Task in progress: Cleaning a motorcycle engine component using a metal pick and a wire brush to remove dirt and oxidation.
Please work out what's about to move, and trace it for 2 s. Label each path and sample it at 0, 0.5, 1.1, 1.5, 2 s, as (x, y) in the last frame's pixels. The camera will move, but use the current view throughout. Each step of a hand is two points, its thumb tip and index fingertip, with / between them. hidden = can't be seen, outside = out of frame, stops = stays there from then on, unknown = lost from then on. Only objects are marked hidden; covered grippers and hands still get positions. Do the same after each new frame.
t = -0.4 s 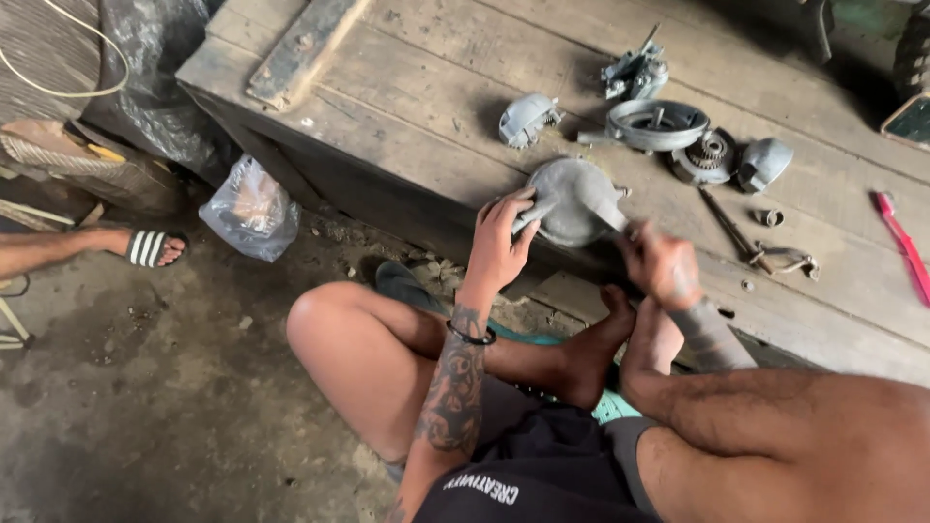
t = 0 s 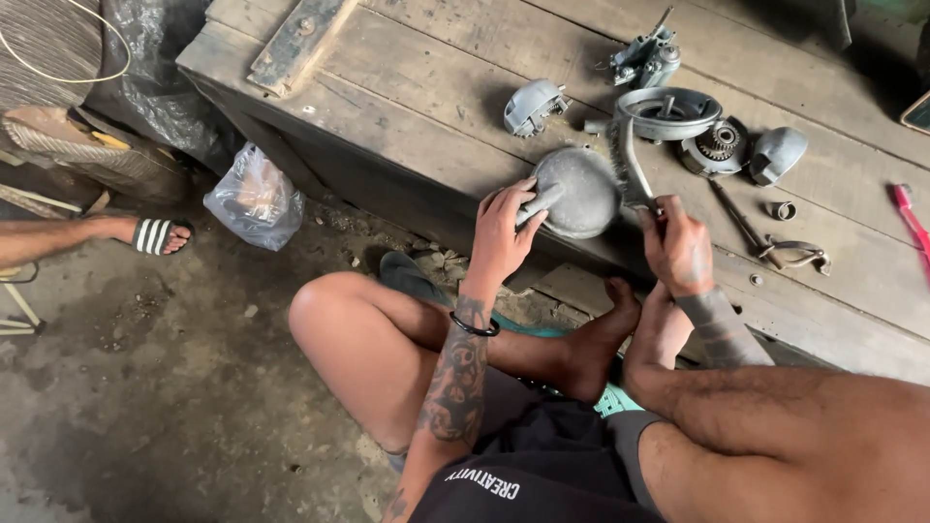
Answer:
metal-handled wire brush: (635, 171) (633, 171) (628, 189) (600, 208) (591, 224)
right hand: (642, 216)/(657, 208) (641, 218)/(653, 210) (638, 222)/(646, 222) (631, 240)/(638, 232) (624, 246)/(631, 243)

